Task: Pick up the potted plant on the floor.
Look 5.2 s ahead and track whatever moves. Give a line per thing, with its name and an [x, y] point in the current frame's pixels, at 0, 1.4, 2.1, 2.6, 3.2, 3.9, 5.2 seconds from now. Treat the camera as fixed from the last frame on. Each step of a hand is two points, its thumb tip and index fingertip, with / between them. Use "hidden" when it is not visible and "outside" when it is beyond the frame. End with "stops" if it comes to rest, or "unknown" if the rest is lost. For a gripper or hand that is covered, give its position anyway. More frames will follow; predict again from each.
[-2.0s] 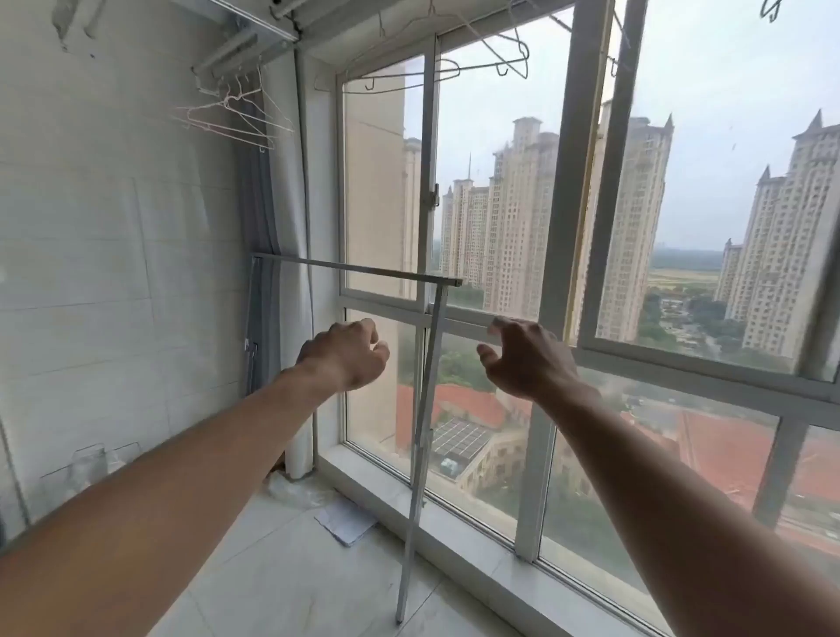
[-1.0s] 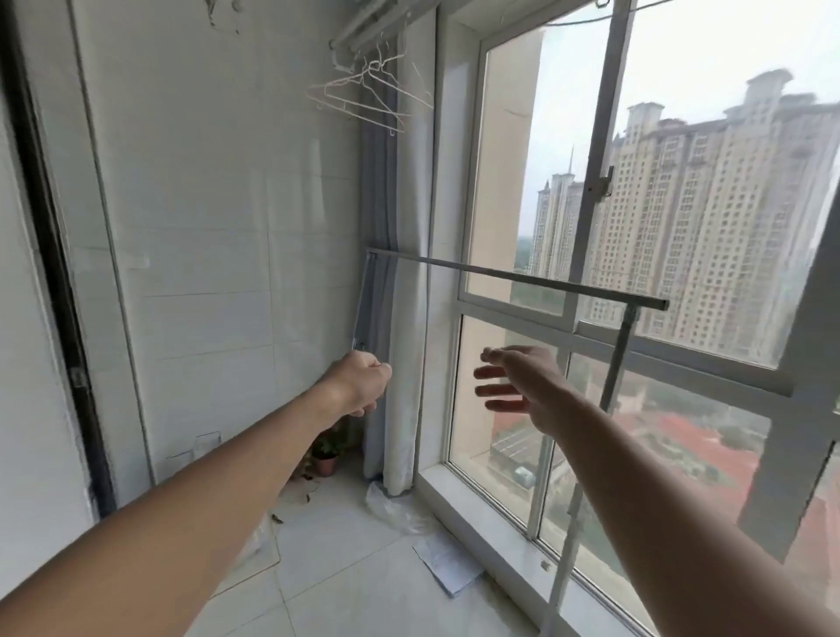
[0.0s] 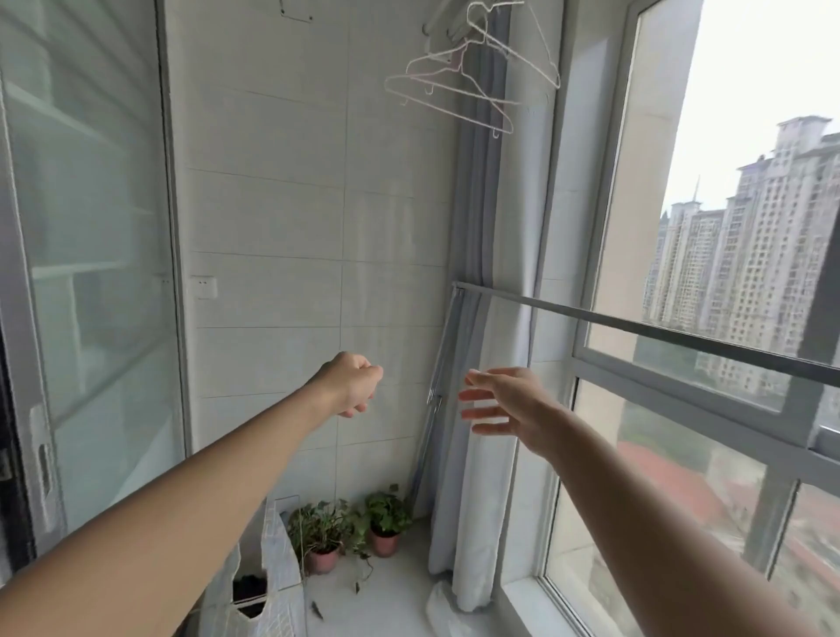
left hand: [374, 370]/[378, 383] [383, 323]/[383, 331] [375, 320]/[379, 326] [372, 343]/[376, 348] [385, 383]/[388, 387] [381, 448]/[385, 452] [378, 533]/[378, 536]
right hand: [469, 375]/[463, 384] [428, 324]/[424, 328] [406, 327]/[404, 331] [406, 340]/[404, 344] [416, 378]/[414, 382] [412, 443]/[410, 445] [401, 534]/[399, 538]

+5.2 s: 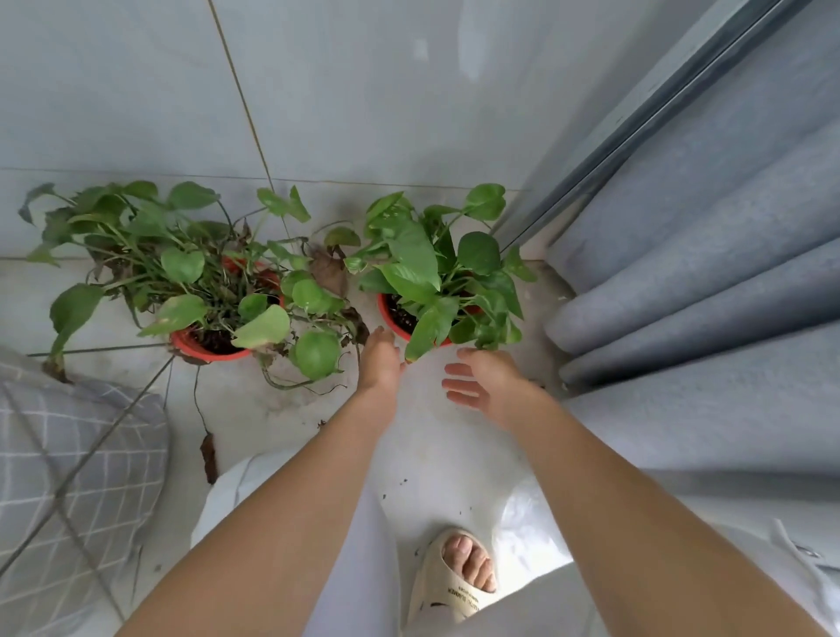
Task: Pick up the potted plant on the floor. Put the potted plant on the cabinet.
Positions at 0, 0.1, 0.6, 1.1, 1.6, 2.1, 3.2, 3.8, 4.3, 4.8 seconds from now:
leafy green plant in red pot: [437, 285] [437, 285] [437, 285] [439, 318] [446, 312] [471, 251] [412, 87] [408, 37] [444, 43] [434, 17]
left hand: [389, 338]/[390, 331] [392, 330]/[399, 318] [364, 323]/[380, 323] [375, 337]/[393, 333] [388, 324]/[407, 316] [373, 286]/[390, 270] [304, 203]/[317, 196] [272, 166]/[359, 166] [282, 156]/[385, 193] [357, 186]/[407, 173]
right hand: [461, 358]/[454, 360] [457, 351]/[448, 348] [468, 356]/[476, 333] [481, 365]/[475, 355] [482, 340]/[463, 330] [511, 318]/[510, 306] [528, 200]/[476, 177] [535, 167]/[486, 140] [479, 208]/[398, 196] [485, 204]/[426, 178]

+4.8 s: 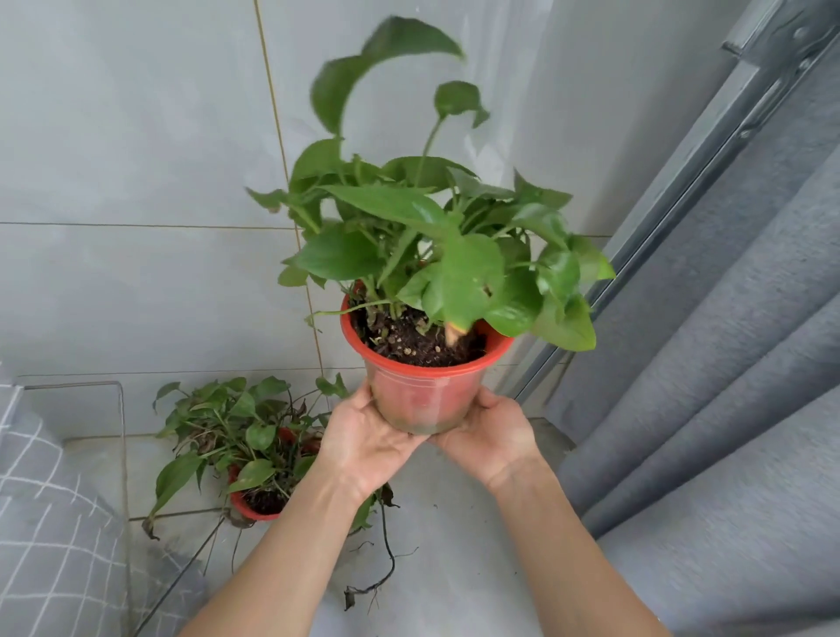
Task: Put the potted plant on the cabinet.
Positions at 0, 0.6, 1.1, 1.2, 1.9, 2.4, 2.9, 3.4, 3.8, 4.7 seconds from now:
leafy green plant in red pot: [430, 286] [454, 17] hidden hidden hidden hidden hidden hidden hidden hidden
left hand: [387, 382]/[418, 370] [397, 160]/[435, 165] unknown
right hand: [470, 387]/[430, 372] [531, 181]/[481, 147] unknown

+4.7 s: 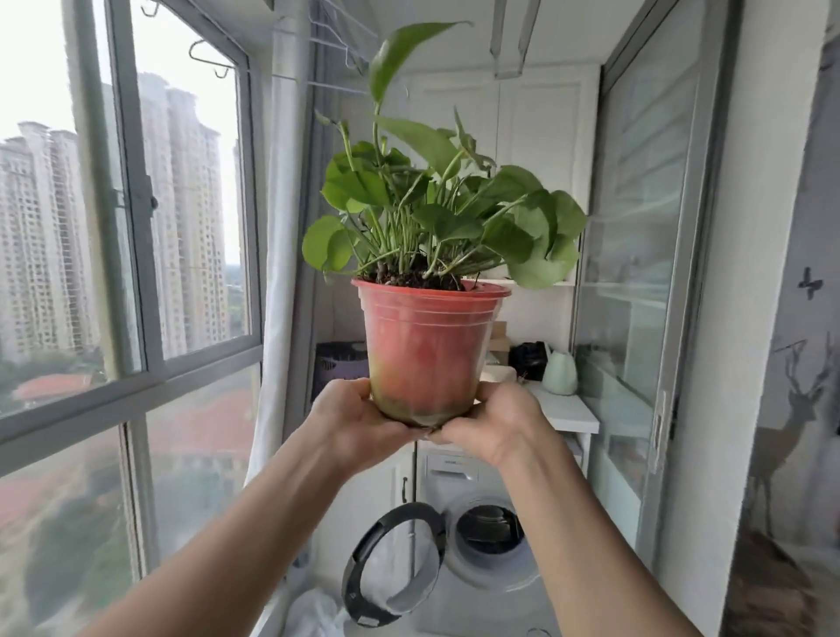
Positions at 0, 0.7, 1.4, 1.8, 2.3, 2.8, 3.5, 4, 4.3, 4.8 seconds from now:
leafy green plant in red pot: [430, 273] [427, 267] [456, 261] [444, 267] [426, 259] [425, 259] [440, 251] [437, 246] [431, 247] [425, 245]
left hand: [393, 385]/[438, 390] [405, 330]/[429, 332] [442, 308]/[458, 311] [435, 308]/[451, 309] [413, 294]/[428, 292] [413, 292]/[427, 291] [429, 282]/[441, 284] [423, 276]/[431, 282] [439, 264]/[422, 262] [435, 267]/[414, 258]
right hand: [460, 398]/[428, 387] [446, 334]/[430, 326] [474, 315]/[462, 315] [461, 314]/[449, 315] [439, 301]/[430, 298] [437, 298]/[428, 294] [449, 287]/[440, 284] [446, 279]/[436, 277] [440, 278]/[431, 276] [438, 261]/[433, 263]

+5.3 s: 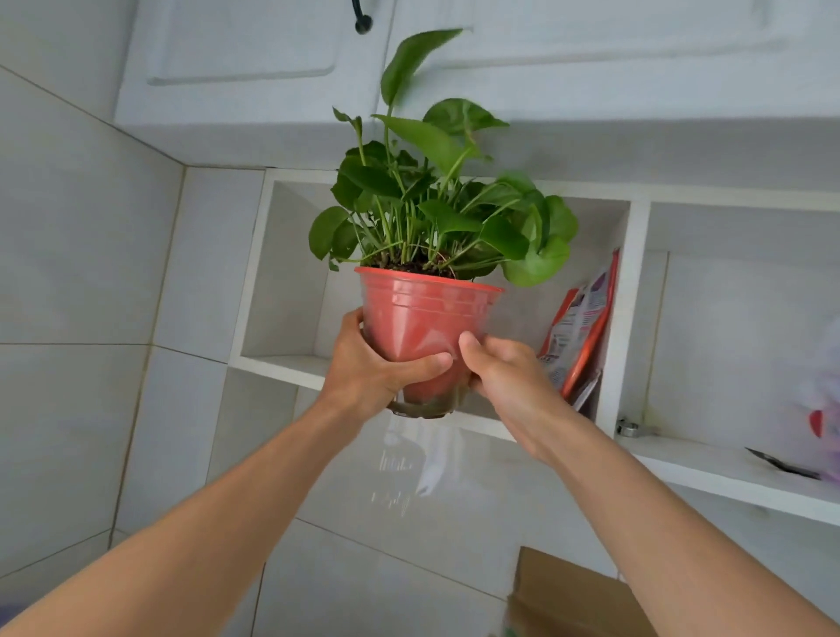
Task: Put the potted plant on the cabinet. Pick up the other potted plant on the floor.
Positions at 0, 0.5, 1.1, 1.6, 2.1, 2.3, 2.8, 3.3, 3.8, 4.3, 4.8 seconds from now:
leafy green plant in red pot: [432, 265] [418, 270] [391, 275] [366, 277] [348, 274] stops
left hand: [452, 364]/[387, 309] [434, 351]/[383, 315] [379, 340]/[343, 326] [353, 334]/[319, 327] [327, 329]/[304, 324] [326, 330]/[303, 326] [334, 345]/[303, 327] [325, 344]/[299, 326] [322, 346]/[302, 344] [306, 445]/[289, 470] unknown
right hand: [461, 332]/[441, 342] [434, 341]/[426, 342] [400, 362]/[406, 347] [360, 355]/[392, 319] [341, 341]/[375, 316] [346, 340]/[375, 317] [347, 340]/[366, 317] [344, 344]/[362, 319] [375, 402]/[377, 356] [380, 525]/[373, 424] unknown

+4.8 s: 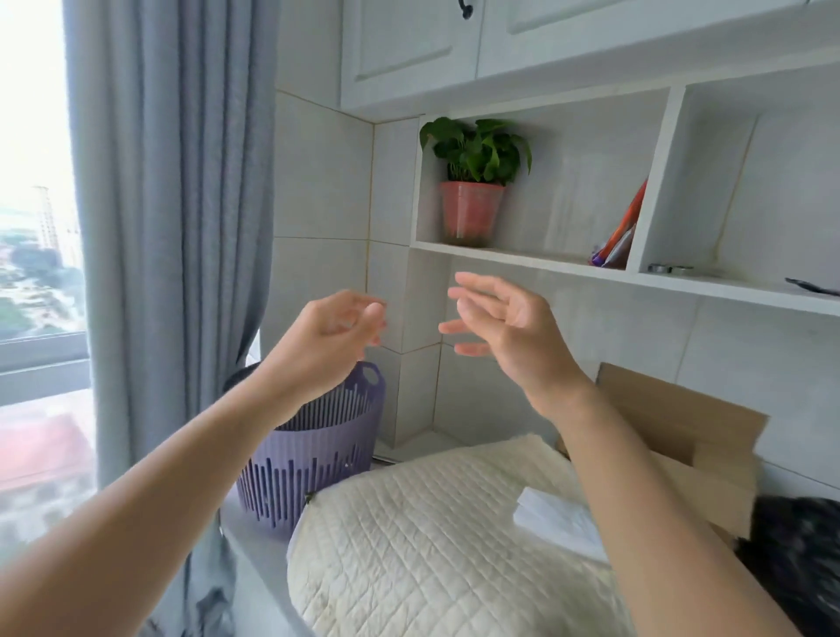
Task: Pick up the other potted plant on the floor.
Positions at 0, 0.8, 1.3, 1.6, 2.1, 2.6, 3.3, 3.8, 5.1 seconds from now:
left hand: [378, 304]/[388, 306] outside unknown
right hand: [460, 301]/[454, 278] outside unknown

